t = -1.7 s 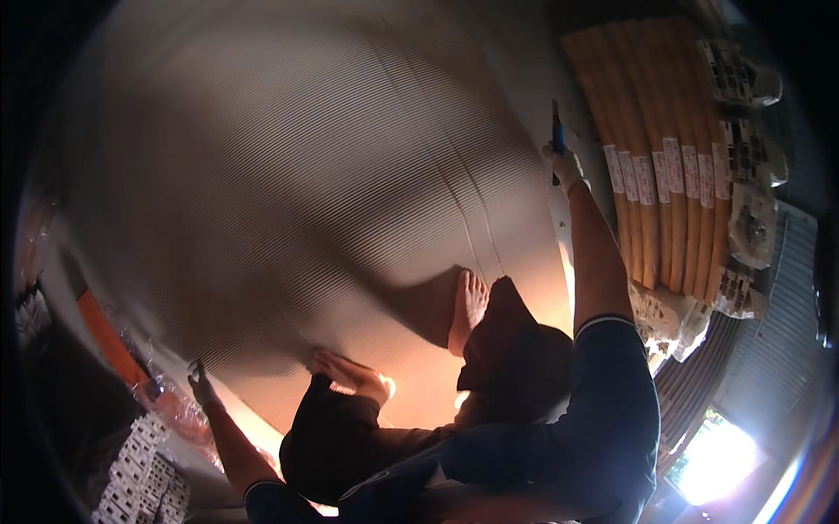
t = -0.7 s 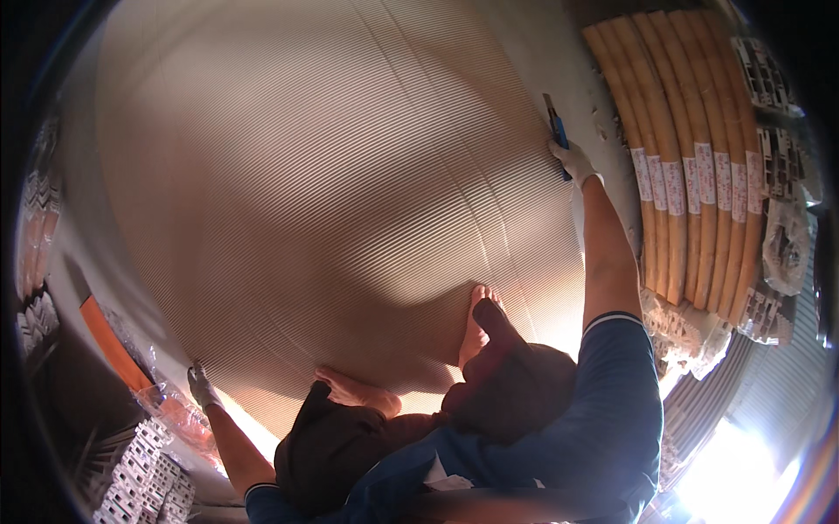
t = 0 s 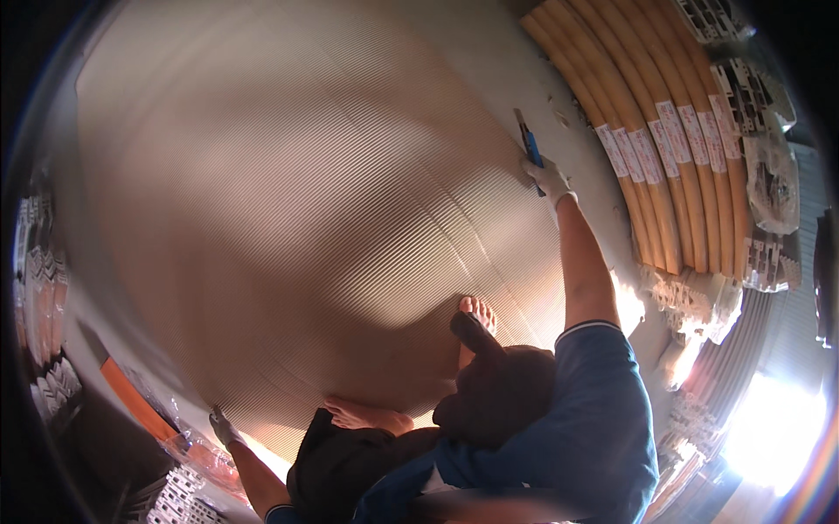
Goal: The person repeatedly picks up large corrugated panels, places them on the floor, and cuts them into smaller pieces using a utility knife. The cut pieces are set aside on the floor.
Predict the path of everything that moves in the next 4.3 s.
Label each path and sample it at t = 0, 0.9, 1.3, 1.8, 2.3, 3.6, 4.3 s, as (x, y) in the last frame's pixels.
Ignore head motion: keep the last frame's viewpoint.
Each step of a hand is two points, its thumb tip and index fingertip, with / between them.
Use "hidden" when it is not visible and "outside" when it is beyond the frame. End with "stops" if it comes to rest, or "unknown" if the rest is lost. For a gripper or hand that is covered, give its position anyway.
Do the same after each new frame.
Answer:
blue utility knife: (531, 145) (519, 149) (499, 159) (491, 166) (485, 179) (545, 144) (544, 146)
long corrugated cardboard sheet: (302, 210) (288, 177) (294, 157) (290, 147) (300, 145) (286, 253) (314, 233)
left hand: (213, 403)/(208, 412) (217, 407)/(220, 415) (228, 384)/(226, 391) (234, 368)/(232, 374) (238, 373)/(235, 380) (242, 421)/(230, 427) (233, 413)/(228, 412)
right hand: (523, 160)/(526, 161) (516, 168)/(526, 157) (502, 178)/(515, 160) (496, 186)/(510, 166) (498, 194)/(511, 175) (537, 153)/(539, 157) (534, 156)/(536, 154)

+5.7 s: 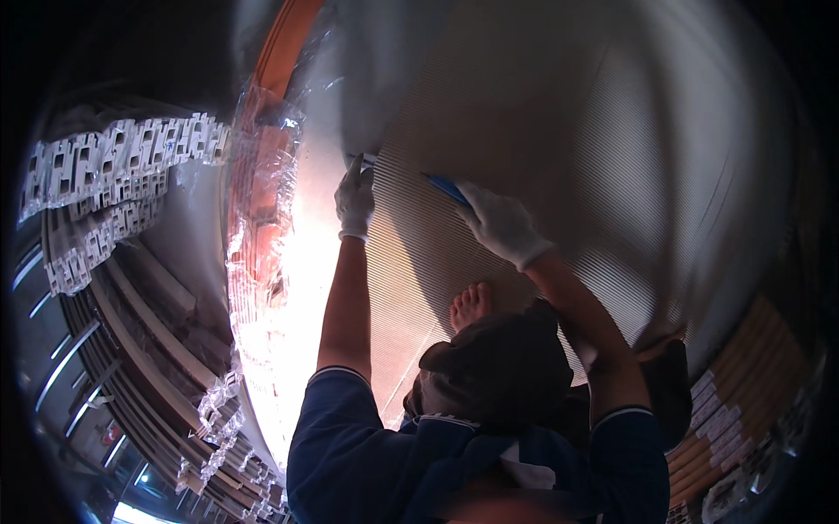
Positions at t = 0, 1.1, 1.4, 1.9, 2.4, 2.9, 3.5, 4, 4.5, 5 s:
blue utility knife: (448, 190) (395, 175) (423, 186) (506, 226) (597, 280) (599, 283) (675, 336) (720, 367) (726, 277) (728, 342)
long corrugated cardboard sheet: (557, 138) (557, 138) (557, 138) (557, 138) (557, 138) (557, 138) (557, 138) (569, 154) (589, 133) (618, 116)
left hand: (371, 168)/(359, 154) (370, 171)/(358, 155) (369, 170)/(357, 155) (369, 172)/(357, 155) (370, 169)/(355, 151) (553, 273)/(573, 240) (546, 271)/(561, 237) (551, 264)/(569, 236) (585, 221)/(583, 215) (627, 208)/(623, 203)
right hand: (463, 208)/(464, 183) (424, 190)/(417, 172) (455, 207)/(446, 185) (534, 247)/(526, 220) (612, 298)/(611, 276) (625, 306)/(617, 282) (690, 350)/(686, 335) (717, 373)/(719, 373) (720, 285)/(719, 281) (724, 345)/(714, 341)

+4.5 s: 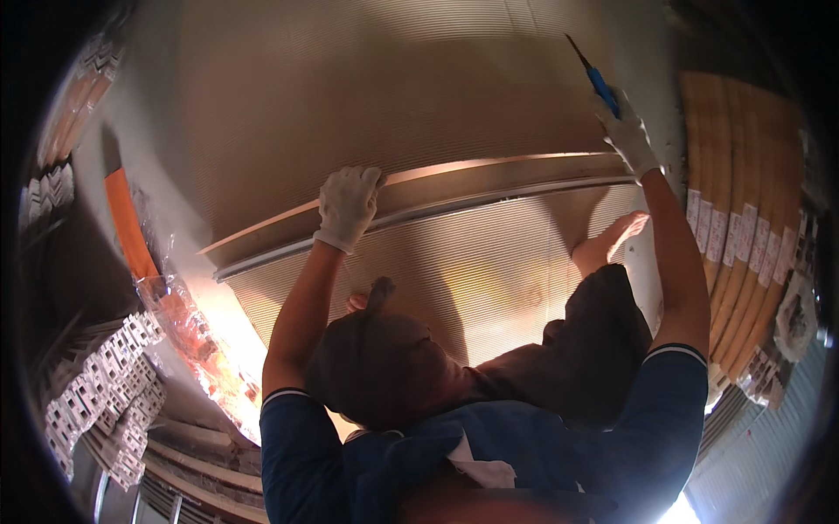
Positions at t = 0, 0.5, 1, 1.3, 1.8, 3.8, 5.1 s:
blue utility knife: (600, 86) (640, 154) (532, 182) (495, 201) (477, 184) (492, 210) (671, 290)
long corrugated cardboard sheet: (393, 85) (391, 52) (399, 104) (388, 92) (388, 92) (388, 92) outside
long aluminium guide bar: (426, 212) (426, 212) (416, 207) (409, 204) (417, 194) (407, 225) (412, 384)
left hand: (379, 182)/(373, 179) (378, 143)/(374, 143) (397, 232)/(404, 220) (391, 224)/(388, 204) (382, 205)/(378, 201) (391, 238)/(383, 222) (181, 238)/(224, 281)
right hand: (598, 101)/(601, 97) (634, 163)/(624, 167) (522, 201)/(533, 192) (489, 215)/(500, 201) (486, 191)/(483, 171) (502, 214)/(501, 193) (697, 270)/(663, 259)

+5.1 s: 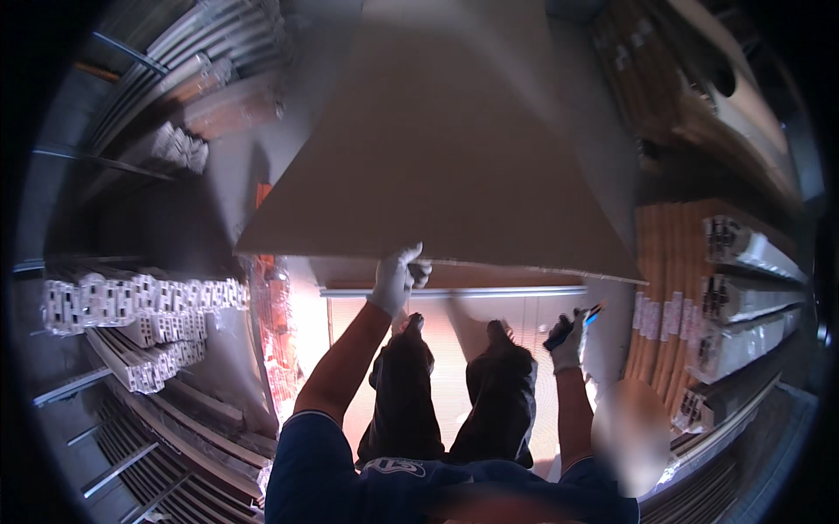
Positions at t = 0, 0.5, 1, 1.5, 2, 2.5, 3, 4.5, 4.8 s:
blue utility knife: (577, 325) (559, 468) outside outside outside outside outside outside outside
long corrugated cardboard sheet: (439, 151) (433, 162) (452, 347) (403, 507) outside outside outside outside outside
left hand: (417, 241)/(417, 255) (331, 445)/(350, 453) outside outside outside outside outside outside outside
right hand: (588, 311)/(574, 311) (613, 424)/(578, 436) outside outside outside outside outside outside outside

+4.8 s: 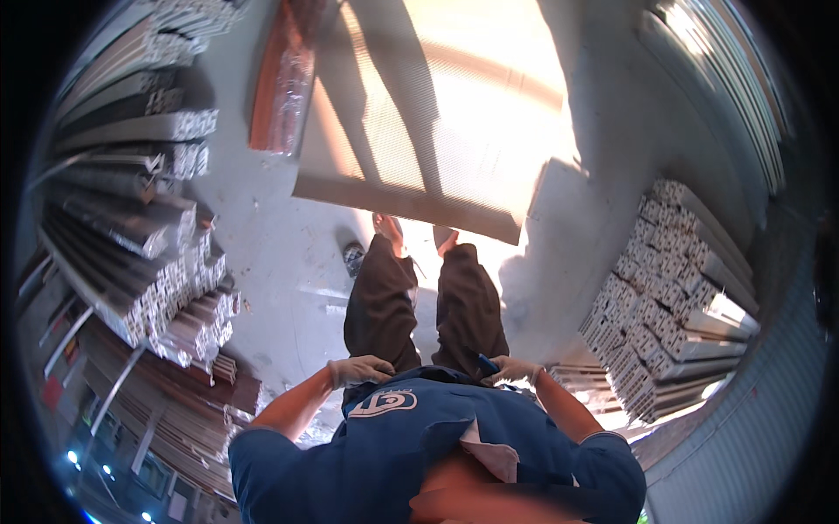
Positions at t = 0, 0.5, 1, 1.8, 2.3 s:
blue utility knife: (488, 365) (536, 238) (534, 232) (582, 167) (661, 144)
long corrugated cardboard sheet: (439, 111) (434, 129) (438, 134) (457, 96) (378, 18)
left hand: (392, 380)/(395, 382) (333, 205)/(336, 214) (334, 204)/(339, 205) (350, 109)/(349, 107) (303, 32)/(307, 23)
right hand: (484, 383)/(479, 377) (526, 235)/(534, 237) (526, 235)/(525, 237) (571, 161)/(572, 165) (654, 129)/(659, 128)

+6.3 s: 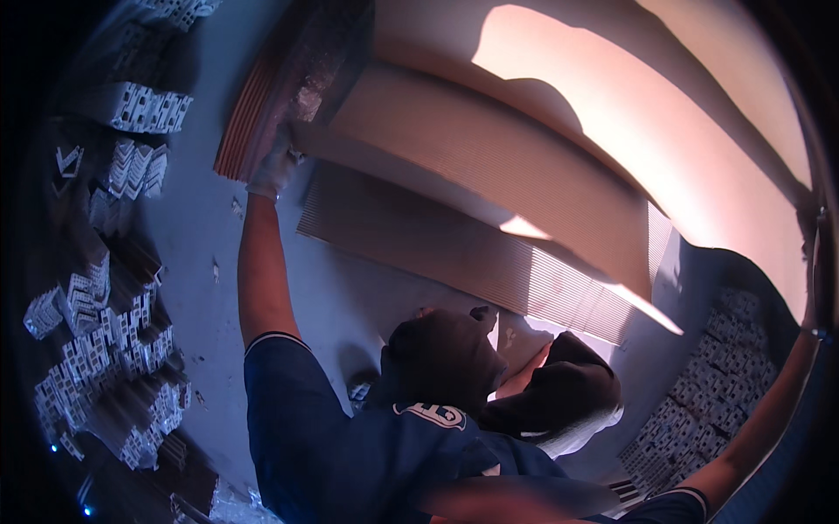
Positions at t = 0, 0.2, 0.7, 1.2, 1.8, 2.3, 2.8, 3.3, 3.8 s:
blue utility knife: (818, 242) (700, 282) (573, 309) (593, 374) (731, 300) (693, 304) (613, 203) (597, 210) (552, 322)
long corrugated cardboard sheet: (616, 118) (565, 93) (500, 191) (515, 218) (640, 199) (630, 170) (629, 109) (610, 122) (537, 174)
corrugated cardboard panel: (478, 170) (466, 218) hidden hidden (550, 255) (559, 212) (566, 167) (536, 198) (488, 272)
left hand: (279, 127)/(307, 122) (302, 193)/(304, 183) (367, 277)/(378, 285) (390, 318)/(401, 323) (485, 22)/(498, 30) (464, 95)/(474, 86) (527, 5)/(538, 7) (514, 26)/(532, 28) (428, 183)/(433, 184)
right hand: (799, 215)/(804, 216) (693, 279)/(696, 273) (567, 312)/(573, 308) (582, 367)/(585, 374) (726, 284)/(722, 284) (704, 286)/(701, 288) (615, 203)/(617, 190) (595, 216)/(599, 203) (544, 320)/(541, 317)

